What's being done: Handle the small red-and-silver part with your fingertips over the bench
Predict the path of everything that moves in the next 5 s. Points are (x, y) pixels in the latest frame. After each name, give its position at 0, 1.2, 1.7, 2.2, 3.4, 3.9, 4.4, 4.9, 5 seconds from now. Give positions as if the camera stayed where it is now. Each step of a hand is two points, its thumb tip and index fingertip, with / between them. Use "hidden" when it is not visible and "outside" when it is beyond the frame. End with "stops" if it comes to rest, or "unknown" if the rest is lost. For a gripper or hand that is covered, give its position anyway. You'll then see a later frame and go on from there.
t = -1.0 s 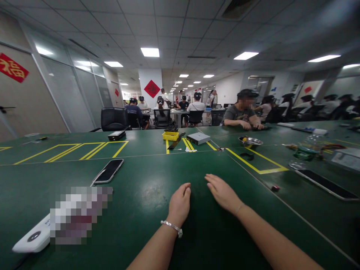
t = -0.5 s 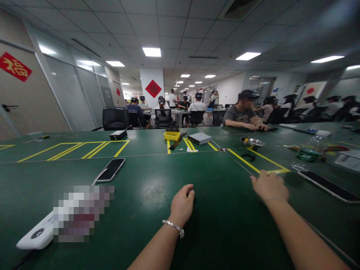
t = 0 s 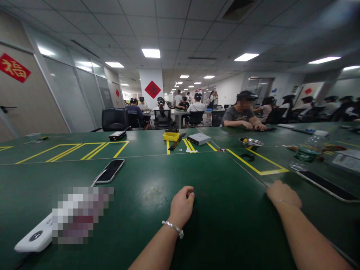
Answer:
small red-and-silver part: hidden (203, 190) (193, 195) hidden hidden (189, 191) (192, 193) stops
small red cap: hidden (281, 189) (281, 189) hidden (199, 189) (199, 190) stops
left hand: (192, 193)/(194, 190) (194, 191)/(196, 192) (189, 186)/(192, 189) (187, 185)/(189, 186) (190, 186)/(192, 189) (194, 190)/(191, 187) (190, 186)/(193, 190) stops
right hand: (274, 186)/(275, 187) (204, 190)/(201, 189) (227, 180)/(227, 170) unknown

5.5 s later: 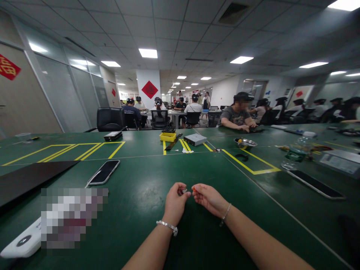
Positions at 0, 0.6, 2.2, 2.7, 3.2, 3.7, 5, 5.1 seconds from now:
small red-and-silver part: (184, 191) (186, 193) hidden (270, 190) hidden hidden hidden hidden
right hand: (196, 188)/(194, 189) (191, 190)/(189, 190) (254, 177)/(252, 174) (211, 185)/(209, 179) (265, 188)/(266, 188) (265, 186)/(263, 188) unknown

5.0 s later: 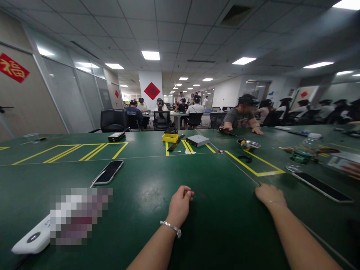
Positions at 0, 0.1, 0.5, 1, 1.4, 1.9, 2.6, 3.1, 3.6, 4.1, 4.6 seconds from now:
small red-and-silver part: hidden hidden hidden hidden hidden hidden (189, 196) (191, 193) (191, 194) (188, 193) (215, 181)
small red cap: hidden hidden hidden hidden hidden (199, 196) (198, 199) (199, 196) (195, 194) (191, 191) hidden
left hand: (189, 192)/(192, 192) (189, 192)/(191, 192) (191, 192)/(191, 190) (190, 189)/(192, 195) (192, 191)/(192, 193) (189, 188)/(192, 196) (192, 200)/(190, 190) (188, 189)/(192, 192) (193, 199)/(194, 193) (190, 195)/(190, 192) (190, 192)/(186, 185)

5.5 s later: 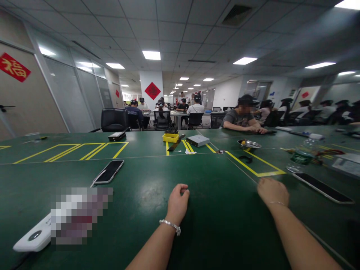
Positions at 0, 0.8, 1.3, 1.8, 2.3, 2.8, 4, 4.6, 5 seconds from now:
small red-and-silver part: hidden hidden hidden (214, 181) (192, 191) hidden (186, 188) (186, 193) (187, 189)
small red cap: hidden hidden hidden (263, 189) (263, 189) hidden hidden hidden (202, 194)
left hand: (187, 191)/(187, 188) (189, 194)/(190, 189) (189, 195)/(190, 191) (191, 192)/(192, 190) (190, 189)/(194, 191) (188, 185)/(189, 188) (190, 188)/(188, 187) (192, 195)/(188, 193) (191, 189)/(190, 191)

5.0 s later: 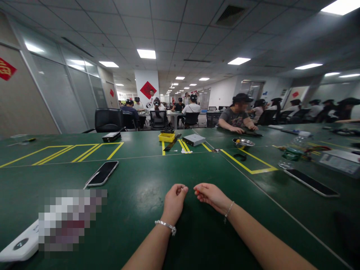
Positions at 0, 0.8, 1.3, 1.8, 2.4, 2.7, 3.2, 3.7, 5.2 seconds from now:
small red-and-silver part: (183, 188) (183, 191) (187, 192) (186, 191) (186, 189) (186, 189) (188, 193) (187, 194) (182, 193)
left hand: (186, 188)/(186, 191) (188, 190)/(187, 192) (190, 192)/(189, 193) (186, 188)/(187, 186) (187, 189)/(189, 193) (188, 190)/(188, 188) (190, 197)/(190, 192) (189, 196)/(189, 194) (185, 195)/(184, 190)
right hand: (196, 187)/(195, 190) (196, 188)/(197, 190) (196, 193)/(195, 191) (197, 191)/(195, 188) (197, 185)/(197, 189) (196, 187)/(195, 189) (192, 188)/(193, 189) (189, 189)/(190, 192) (188, 191)/(185, 194)

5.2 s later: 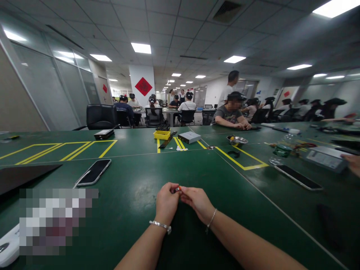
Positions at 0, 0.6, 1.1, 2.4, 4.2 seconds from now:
left hand: (179, 192)/(178, 188) (185, 191)/(184, 186) (186, 194)/(184, 188) (183, 192)/(182, 187) (184, 193)/(185, 190)
right hand: (182, 188)/(179, 191) (185, 187)/(186, 186) (184, 187)/(186, 187) (244, 178)/(241, 178) (236, 179)/(237, 182)

